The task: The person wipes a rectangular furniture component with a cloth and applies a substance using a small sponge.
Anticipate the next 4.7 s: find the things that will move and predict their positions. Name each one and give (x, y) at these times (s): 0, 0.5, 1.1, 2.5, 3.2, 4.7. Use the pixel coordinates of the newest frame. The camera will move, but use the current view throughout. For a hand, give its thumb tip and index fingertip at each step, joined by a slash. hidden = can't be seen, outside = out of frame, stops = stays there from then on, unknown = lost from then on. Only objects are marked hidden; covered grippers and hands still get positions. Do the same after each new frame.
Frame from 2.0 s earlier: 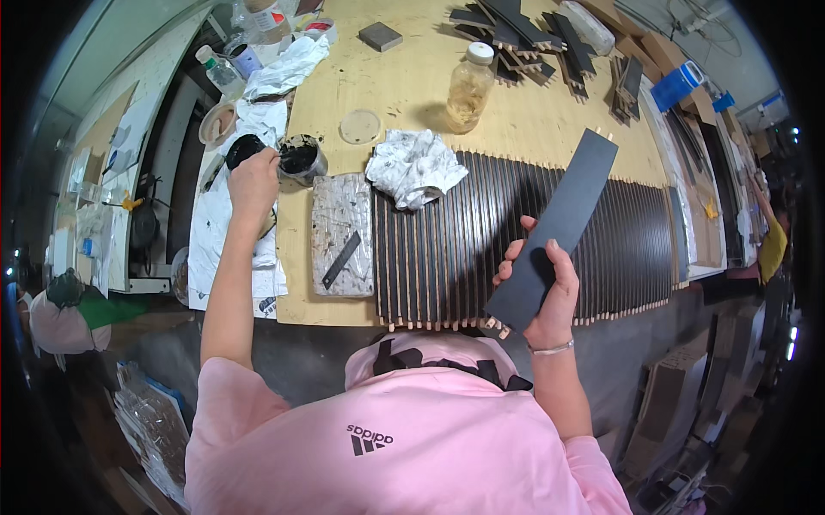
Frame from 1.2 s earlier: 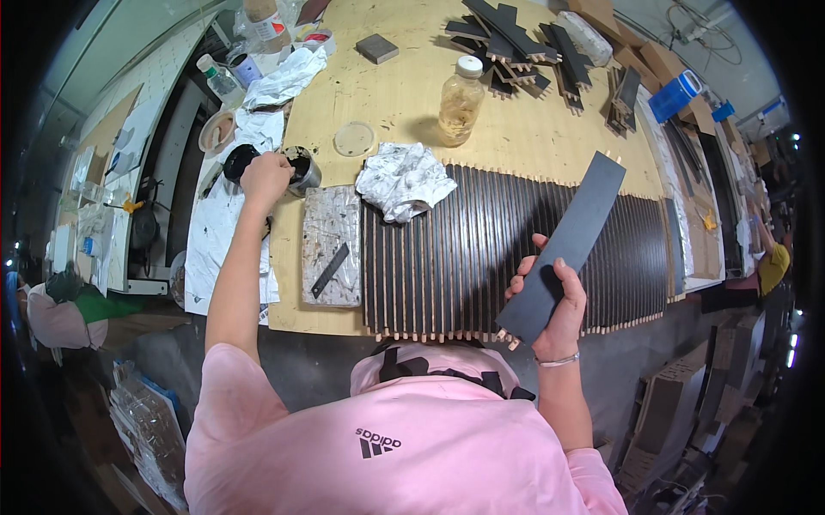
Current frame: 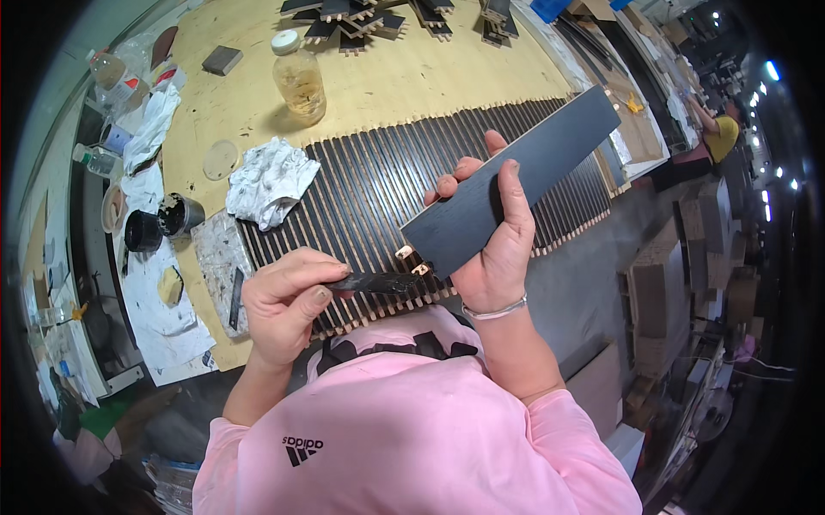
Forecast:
black rectangular wooden slat with dowels: (513, 180) (520, 175) (518, 182) (519, 203) (528, 208) (520, 195)
black paste-coated applicator blade: (367, 282) (374, 271) (377, 280) (400, 302) (411, 314) (393, 298)
left hand: (328, 292)/(337, 273) (351, 288)/(359, 262) (357, 294)/(365, 270) (379, 316)/(388, 293) (380, 319)/(393, 299) (362, 304)/(370, 285)
right hand: (518, 163)/(491, 139) (522, 158)/(494, 135) (522, 164)/(493, 141) (538, 190)/(488, 166) (546, 200)/(498, 170) (535, 187)/(490, 159)

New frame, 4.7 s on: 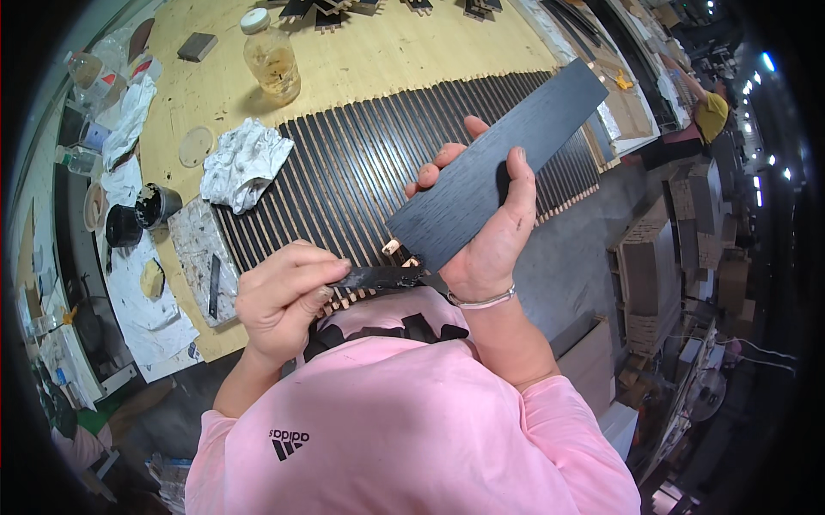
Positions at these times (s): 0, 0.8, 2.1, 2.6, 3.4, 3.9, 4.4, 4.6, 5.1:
black rectangular wooden slat with dowels: (501, 164) (458, 151) (485, 168) (488, 178) (488, 176) (494, 175) (498, 177) (503, 179) (509, 184)
black paste-coated applicator blade: (367, 277) (353, 271) (361, 278) (369, 277) (374, 290) (366, 280) (366, 280) (376, 295) (371, 280)
left hand: (335, 285)/(342, 264) (325, 258)/(338, 259) (329, 267)/(338, 268) (340, 284)/(347, 268) (346, 295)/(351, 278) (341, 293)/(346, 274) (338, 290)/(344, 271) (345, 299)/(353, 280) (345, 293)/(352, 275)
right hand: (518, 155)/(469, 127) (491, 143)/(418, 137) (511, 157)/(443, 140) (515, 167)/(456, 146) (513, 170)/(455, 145) (520, 168)/(465, 142) (522, 171)/(468, 142) (526, 174)/(472, 142) (531, 180)/(481, 143)

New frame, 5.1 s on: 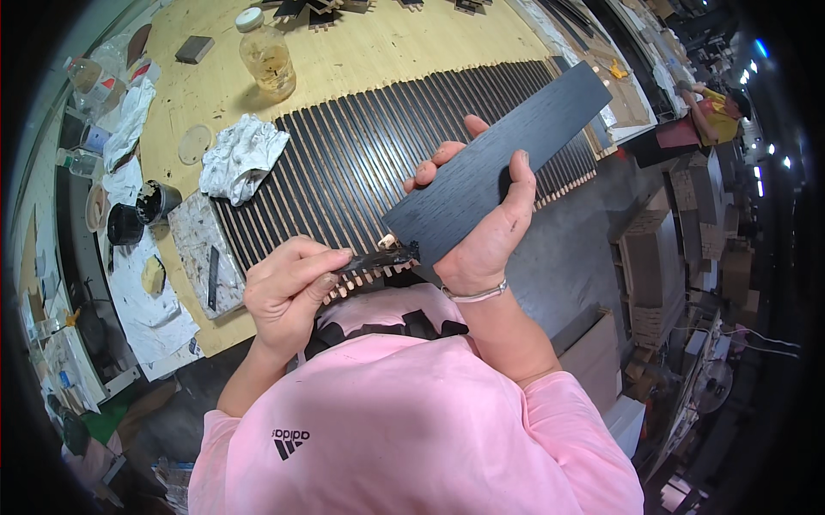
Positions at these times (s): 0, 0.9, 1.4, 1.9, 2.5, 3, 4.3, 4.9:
black rectangular wooden slat with dowels: (500, 162) (514, 170) (510, 163) (493, 159) (495, 159) (492, 155) (481, 156) (488, 154)
black paste-coated applicator blade: (365, 261) (366, 259) (360, 246) (364, 264) (351, 247) (359, 262) (351, 250) (352, 252)
left hand: (340, 276)/(346, 256) (326, 271)/(335, 258) (323, 261)/(333, 252) (330, 272)/(338, 261) (321, 258)/(326, 245) (330, 273)/(333, 252) (316, 261)/(324, 250) (316, 262)/(324, 251)
right hand: (521, 156)/(470, 124) (530, 157)/(485, 129) (526, 151)/(478, 124) (515, 144)/(470, 121) (512, 143)/(467, 121) (507, 139)/(462, 118) stops

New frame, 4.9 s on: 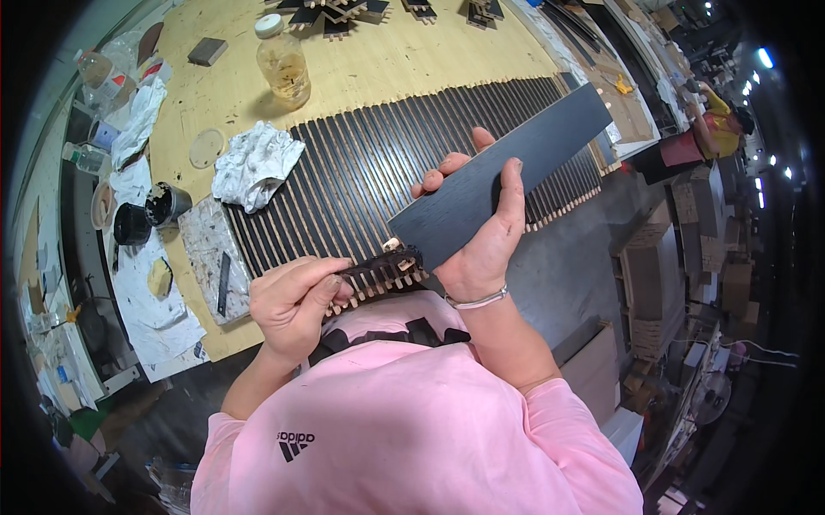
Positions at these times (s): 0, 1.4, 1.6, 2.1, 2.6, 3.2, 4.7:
black rectangular wooden slat with dowels: (503, 174) (497, 173) (491, 170) (519, 180) (517, 171) (515, 159) (509, 178)
black paste-coated applicator blade: (369, 264) (366, 270) (352, 255) (152, 203) stops
stained white wiping cloth: (256, 166) (256, 166) (256, 166) (256, 166) (256, 166) (325, 193) (387, 207)
left hand: (334, 273)/(342, 263) (333, 276)/(341, 266) (318, 270)/(324, 255) (156, 223)/(149, 211) (234, 191)/(221, 167) (307, 196)/(310, 152) (364, 234)/(383, 170)
right hand: (517, 163)/(474, 136) (512, 162)/(471, 136) (501, 156)/(463, 132) (524, 171)/(500, 149) (519, 165)/(496, 141) (508, 154)/(485, 133) (511, 166)/(485, 150)

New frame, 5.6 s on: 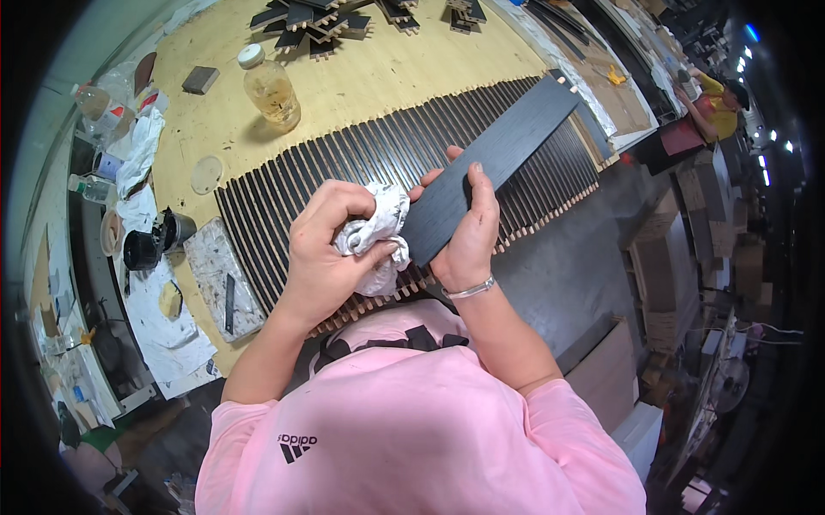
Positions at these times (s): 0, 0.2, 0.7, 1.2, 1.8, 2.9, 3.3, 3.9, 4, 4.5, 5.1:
black rectangular wooden slat with dowels: (490, 170) (493, 167) (495, 175) (501, 177) (503, 168) (474, 172) (462, 173) (445, 176) (452, 175) (441, 168) (469, 176)
black paste-coated applicator blade: (161, 230) (161, 230) (161, 230) (161, 230) (161, 230) (161, 230) (161, 230) (166, 233) (168, 227) (245, 247) (318, 273)
stained white wiping cloth: (375, 237) (377, 237) (358, 231) (359, 229) (350, 222) (347, 192) stops
left hand: (394, 246)/(380, 216) (393, 242)/(382, 211) (378, 273)/(409, 250) (377, 270)/(405, 246) (365, 262)/(389, 234) (367, 211)/(370, 192) (294, 221)/(296, 204) (168, 243)/(162, 238) (167, 239)/(163, 235) (219, 264)/(228, 251) (304, 291)/(295, 273)
right hand: (477, 167)/(449, 151) (481, 164)/(451, 148) (492, 167)/(462, 149) (502, 171)/(473, 147) (498, 159)/(475, 134) (469, 156)/(455, 132) (460, 156)/(441, 141) (438, 160)/(421, 147) (443, 160)/(427, 147) (424, 163)/(422, 130) (434, 179)/(450, 131)

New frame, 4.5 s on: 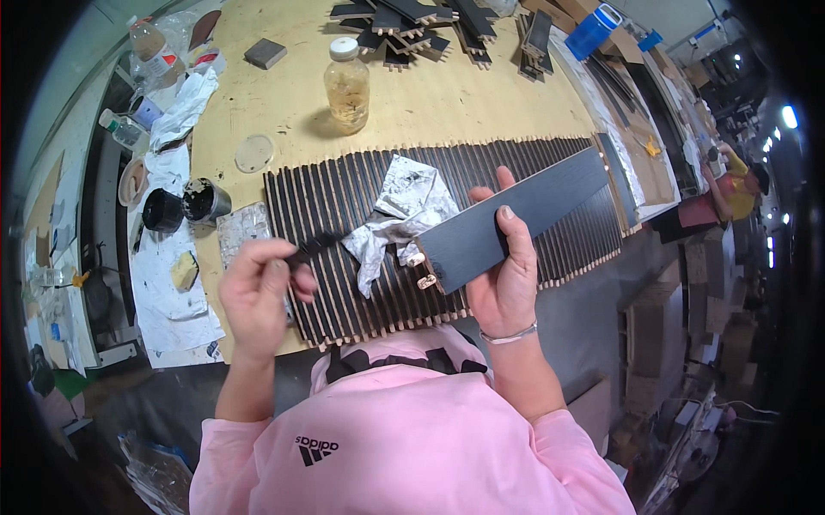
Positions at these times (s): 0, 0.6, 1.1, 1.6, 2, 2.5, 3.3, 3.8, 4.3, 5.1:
black rectangular wooden slat with dowels: (514, 219) (541, 233) (546, 240) (548, 241) (543, 239) (537, 236) stops
black paste-coated applicator blade: (311, 248) (396, 292) (406, 288) (405, 287) (402, 284) (388, 284) (412, 319) (417, 327) (422, 327) (415, 311)
left hand: (279, 260)/(290, 248) (372, 308)/(367, 289) (381, 303)/(377, 289) (380, 303)/(377, 289) (376, 300)/(373, 286) (355, 283)/(361, 282) (384, 310)/(390, 310) (386, 316)/(391, 318) (386, 320)/(390, 320) (380, 314)/(382, 308)
right hand: (505, 212)/(501, 177) (517, 231)/(528, 186) (520, 238)/(534, 195) (520, 238)/(535, 195) unknown

